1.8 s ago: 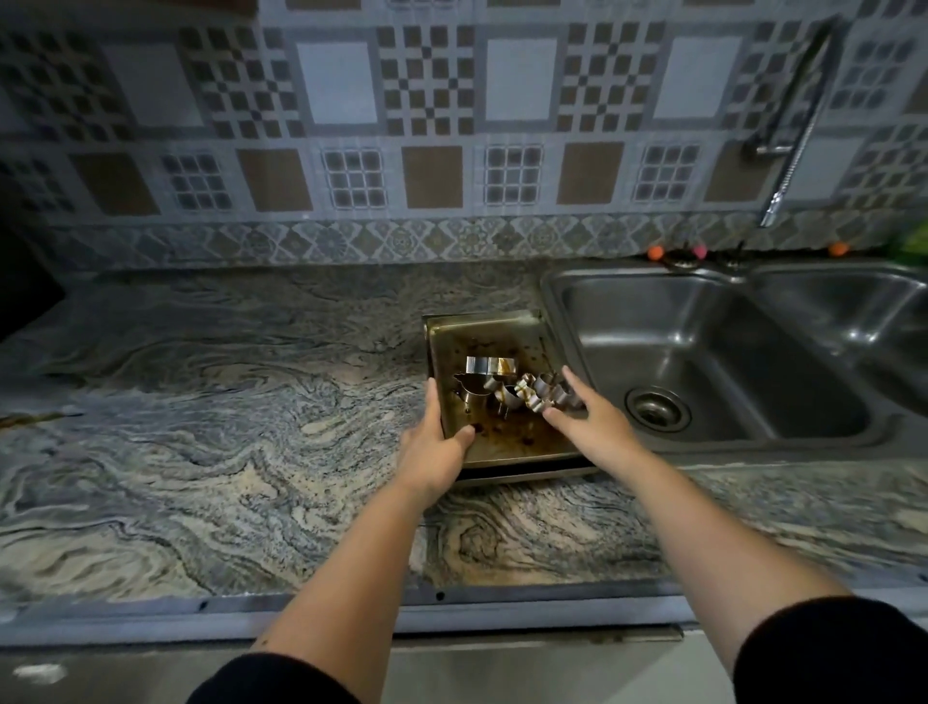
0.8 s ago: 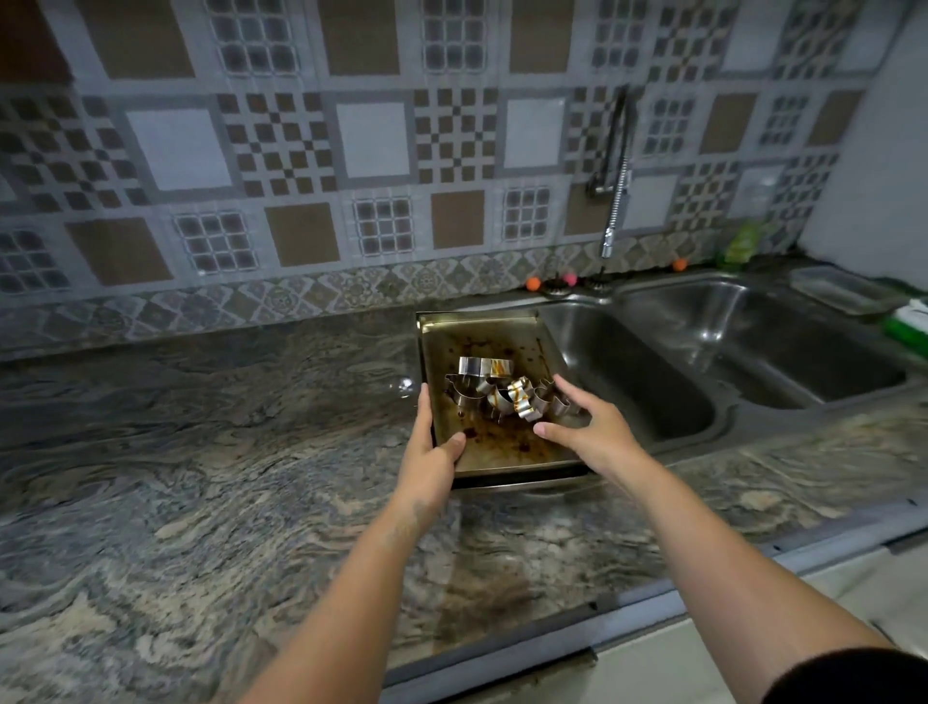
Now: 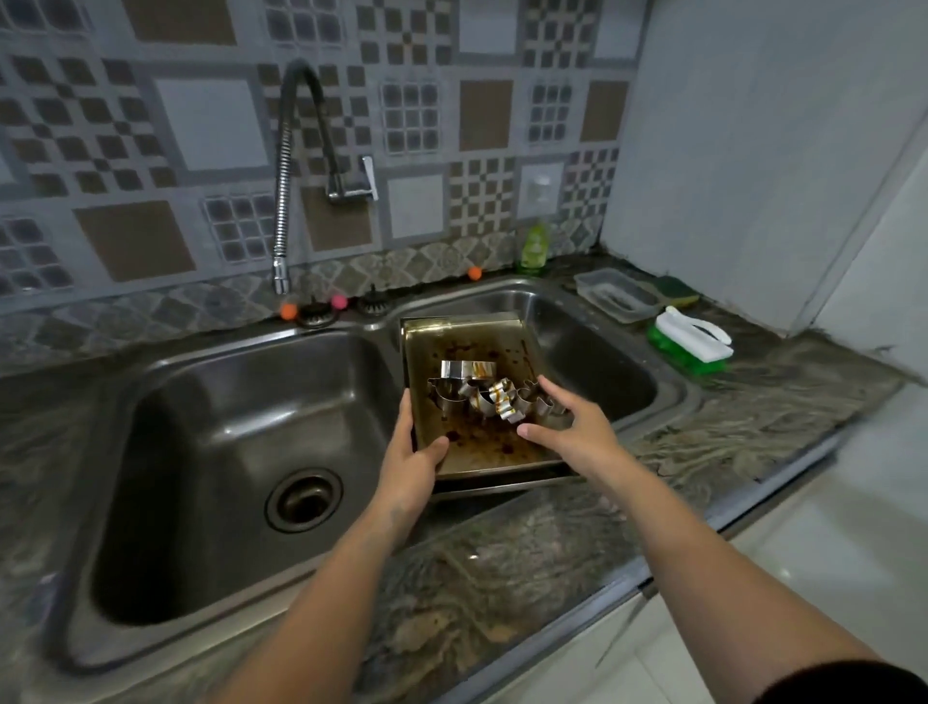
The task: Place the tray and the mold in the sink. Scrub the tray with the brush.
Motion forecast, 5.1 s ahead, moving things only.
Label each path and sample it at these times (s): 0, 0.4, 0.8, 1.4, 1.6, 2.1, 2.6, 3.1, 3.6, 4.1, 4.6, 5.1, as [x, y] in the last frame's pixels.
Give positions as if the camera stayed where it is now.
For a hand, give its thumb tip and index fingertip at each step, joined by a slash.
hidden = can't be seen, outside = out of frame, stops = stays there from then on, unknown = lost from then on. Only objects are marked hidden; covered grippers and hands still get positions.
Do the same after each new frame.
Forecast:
stained metal tray: [483, 395] [525, 338] [540, 335] [555, 342] [556, 340] [546, 329] [546, 329] [546, 329] [546, 329] [543, 341] [562, 302] [622, 287]
stained metal tray: [500, 480] [537, 415] [539, 406] hidden hidden hidden hidden hidden hidden hidden [536, 413] [536, 413]
stained metal tray: [503, 491] [540, 419] [542, 411] [557, 433] stops
bunch of small metal molds: [486, 393] [528, 353] [528, 360] [526, 380] [527, 380] [527, 384] [520, 380] [467, 398] stops
left hand: [443, 436]/[414, 380] [495, 381]/[475, 350] [511, 385]/[498, 362] [524, 416]/[484, 388] [526, 414]/[479, 384] [522, 401]/[509, 364] [514, 390]/[503, 374] [470, 418]/[432, 394] [500, 394]/[485, 389] [500, 400]/[478, 385] [492, 354]/[469, 338] [538, 326]/[516, 300]
right hand: [517, 428]/[537, 372] [550, 379]/[561, 345] [551, 377]/[554, 354] [551, 397]/[546, 362] [553, 396]/[548, 360] [536, 399]/[528, 371] [530, 390]/[520, 377] [476, 405]/[457, 371] [511, 372]/[495, 357] [542, 386]/[543, 354] [554, 346]/[554, 311] [654, 311]/[652, 289]

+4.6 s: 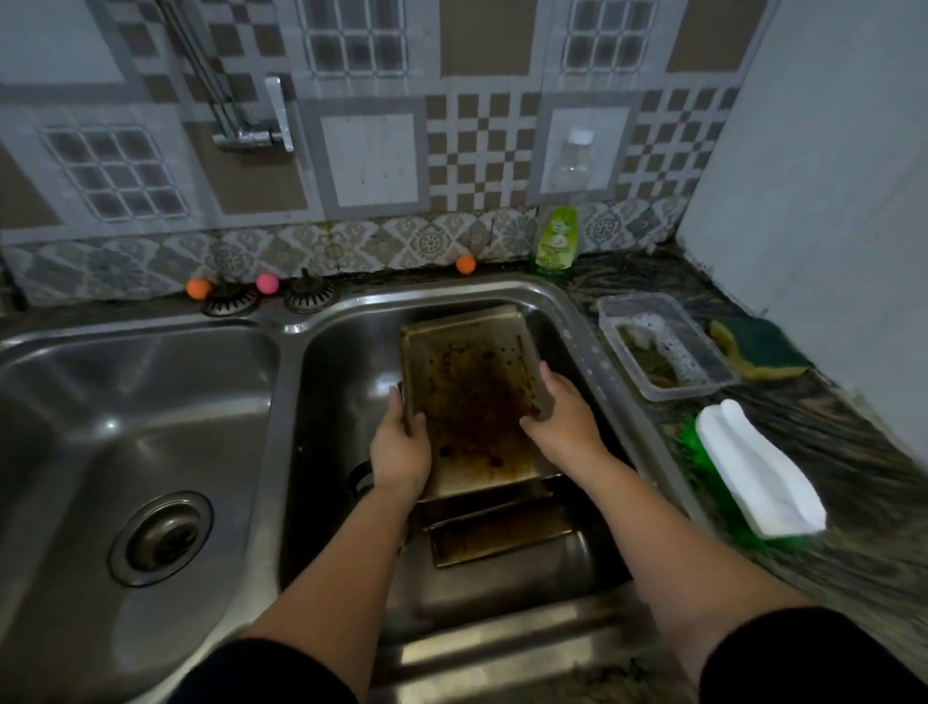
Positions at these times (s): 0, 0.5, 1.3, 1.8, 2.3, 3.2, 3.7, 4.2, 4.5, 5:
stained metal tray: [476, 402] [580, 419] [562, 377] [548, 359] [560, 346] [499, 343] [479, 332] [420, 319] [440, 338] [427, 350]
white scrub brush with green bristles: [754, 472] [730, 470] [698, 341] [657, 334] [571, 288] [537, 319] [459, 344] [414, 363] [418, 317] [515, 228]
left hand: [419, 412]/[400, 376] [485, 392]/[466, 341] [462, 370]/[439, 318] [449, 372]/[429, 325] [461, 355]/[440, 303] [447, 345]/[427, 294] [425, 361]/[405, 309] [401, 371]/[371, 310] [405, 365]/[382, 302] [410, 352]/[389, 289]
right hand: [521, 415]/[541, 356] [691, 411]/[704, 366] [674, 336]/[703, 282] [639, 326]/[664, 286] [554, 282]/[585, 234] [518, 322]/[552, 266] [444, 363]/[467, 293] [398, 380]/[417, 307] [407, 319]/[429, 256] [488, 226]/[531, 176]

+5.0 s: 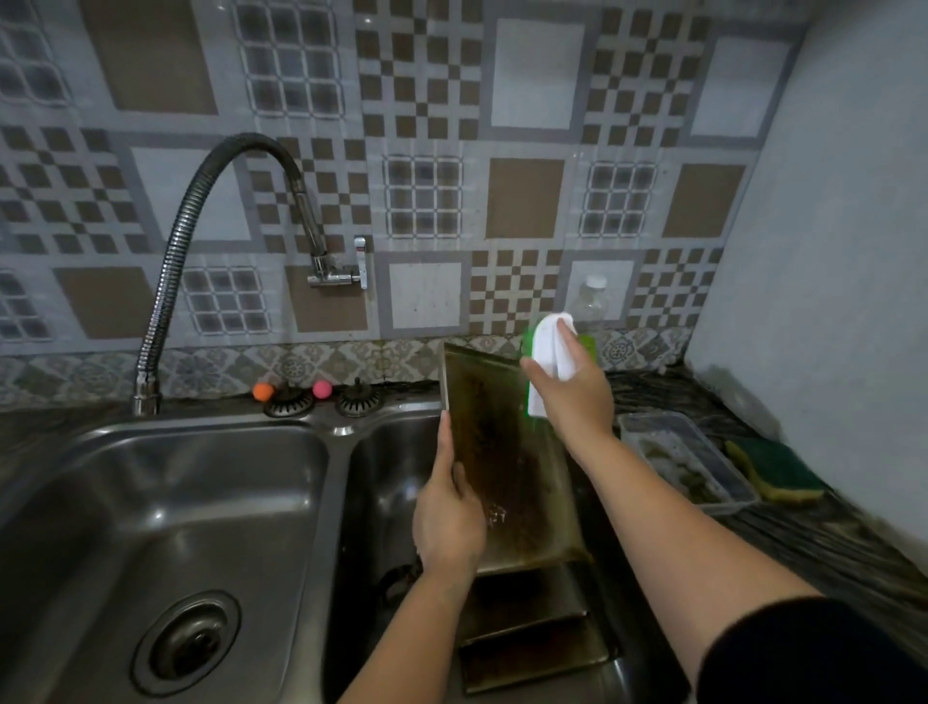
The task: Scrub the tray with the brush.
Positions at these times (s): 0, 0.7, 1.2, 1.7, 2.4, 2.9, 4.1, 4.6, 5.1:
stained metal tray: [508, 464] [514, 486] [498, 505] [469, 436] [497, 463] [460, 451] [265, 517] [211, 625] [215, 620]
white scrub brush with green bristles: [552, 360] [556, 352] [578, 359] [507, 465] [488, 429] [499, 447] [380, 395] [332, 497] [373, 515]
left hand: [460, 459]/[446, 405] [482, 485]/[458, 435] [442, 484]/[410, 442] [429, 430]/[406, 391] [445, 447]/[435, 401] [422, 435]/[407, 390] [231, 498]/[186, 470] [179, 621]/[147, 569] [191, 617]/[169, 579]
right hand: [528, 356]/[562, 318] [516, 360]/[569, 320] [539, 366]/[582, 330] [489, 497]/[511, 423] [471, 437]/[494, 375] [483, 453]/[512, 393] [347, 385]/[386, 344] [313, 505]/[334, 444] [349, 534]/[379, 463]

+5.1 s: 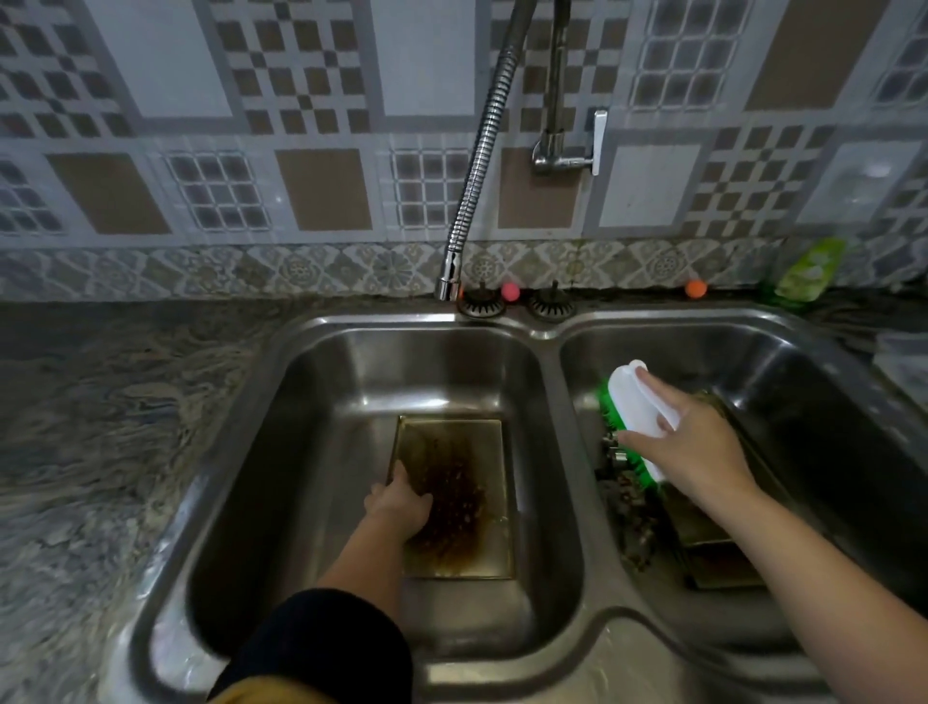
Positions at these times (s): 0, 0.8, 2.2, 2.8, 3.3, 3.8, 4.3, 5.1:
stained metal tray: [452, 496] [505, 499] stops
stained metal tray: [703, 508] [703, 508] [784, 424] [778, 397] [780, 381] [776, 386] [864, 412] [823, 396]
white scrub brush with green bristles: [638, 418] [859, 415] [781, 425] [756, 412] [729, 395] [763, 386] [831, 274] [873, 237]
left hand: [429, 492]/[396, 458] [679, 463]/[665, 435] [702, 426]/[687, 382] [687, 415]/[682, 365] [678, 402]/[664, 353] [703, 398]/[686, 351] [764, 410]/[757, 345] [705, 360]/[662, 321]
right hand: [615, 434]/[637, 367] [841, 429]/[846, 359] [778, 449]/[773, 378] [746, 438]/[745, 365] [721, 420]/[722, 346] [748, 400]/[770, 339] [767, 271]/[814, 225] [844, 270]/[878, 228]

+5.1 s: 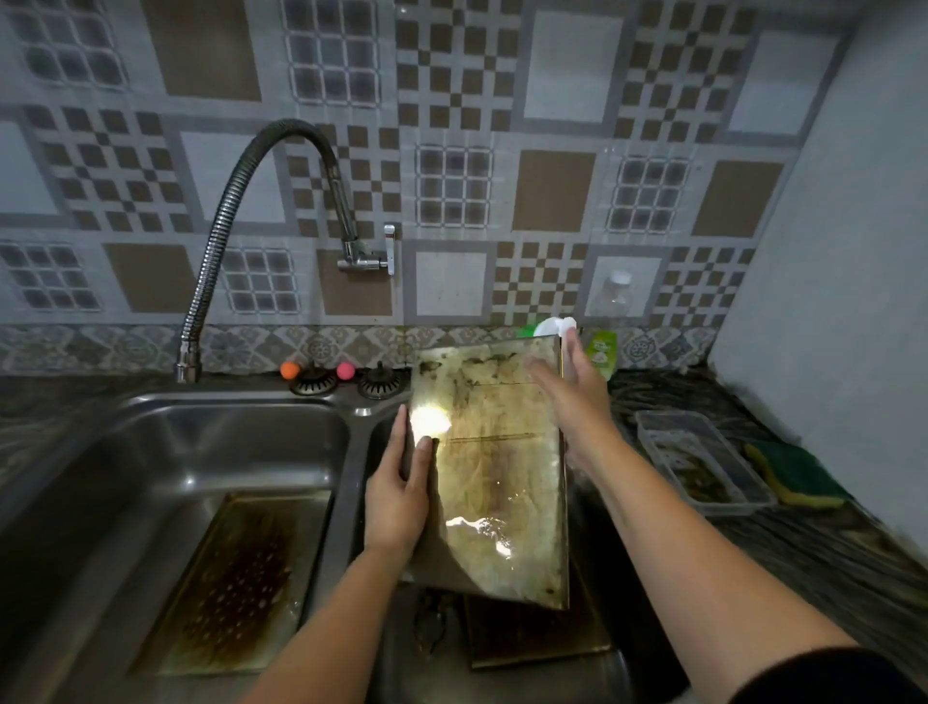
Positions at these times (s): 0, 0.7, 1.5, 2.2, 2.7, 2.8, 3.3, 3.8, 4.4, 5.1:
stained metal tray: [490, 467] [477, 418] [440, 402] [509, 437] [411, 393] [382, 412] [257, 542] [263, 595] [263, 603] [233, 593]
white scrub brush with green bristles: [554, 334] [519, 419] [425, 420] [571, 315] [522, 288] [486, 294] [340, 406] [383, 452] [410, 496] [665, 434]
left hand: [427, 436]/[402, 400] [441, 397]/[412, 358] [379, 396]/[362, 358] [509, 444]/[496, 381] [384, 389]/[348, 366] [352, 404]/[313, 377] [204, 526]/[160, 479] [214, 574]/[192, 527] [261, 523]/[275, 503] [480, 588]/[471, 566]
right hand: [526, 360]/[568, 327] [497, 444]/[534, 373] [411, 446]/[435, 371] [508, 322]/[569, 287] [489, 297]/[527, 258] [461, 300]/[496, 265] [301, 420]/[353, 360] [361, 476]/[393, 415] [394, 519]/[416, 448] [652, 446]/[661, 389]

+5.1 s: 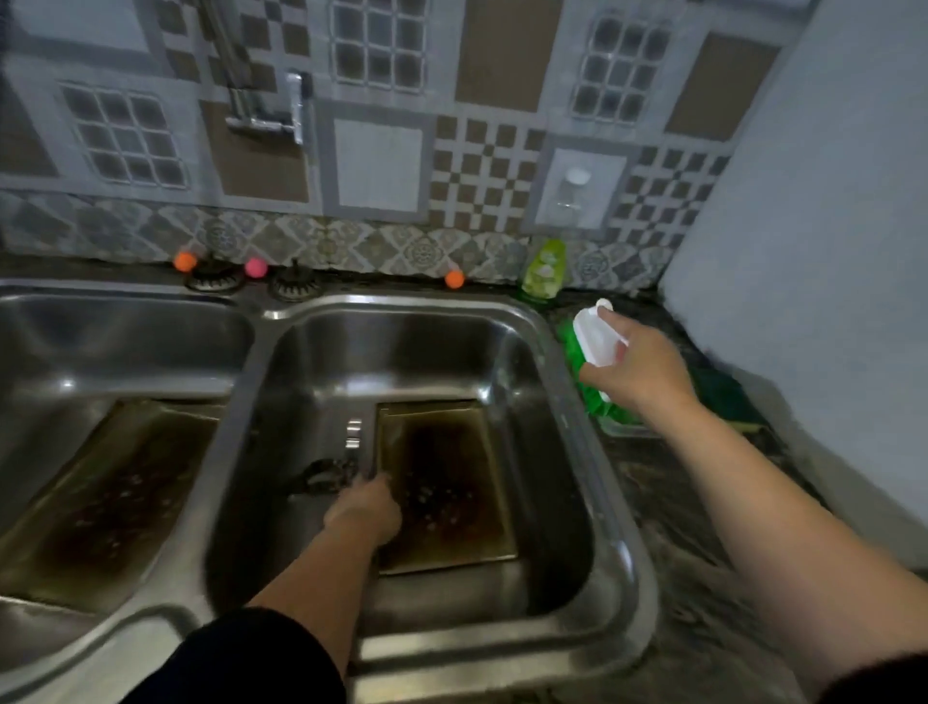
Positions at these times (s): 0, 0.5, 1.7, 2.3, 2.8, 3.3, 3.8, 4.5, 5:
stained metal tray: [439, 483] [437, 486] [441, 445] [418, 405] [414, 410] [442, 406] [447, 401] [413, 397] [403, 355]
white scrub brush with green bristles: [596, 353] [615, 373] [433, 447] [386, 367] [407, 339] [481, 340] [487, 296] [492, 237] [476, 251]
left hand: [393, 501]/[389, 480] [373, 496]/[384, 470] [380, 430]/[382, 391] [356, 398]/[350, 349] [346, 379]/[342, 332] [367, 377]/[367, 330] [398, 374]/[391, 322] [373, 342]/[342, 304] [333, 311]/[300, 263]
right hand: [580, 365]/[599, 305] [601, 387]/[618, 335] [416, 474]/[442, 405] [372, 388]/[393, 319] [393, 347]/[420, 288] [462, 339]/[493, 285] [438, 301]/[503, 256] [469, 261]/[517, 238] [452, 268]/[499, 192]

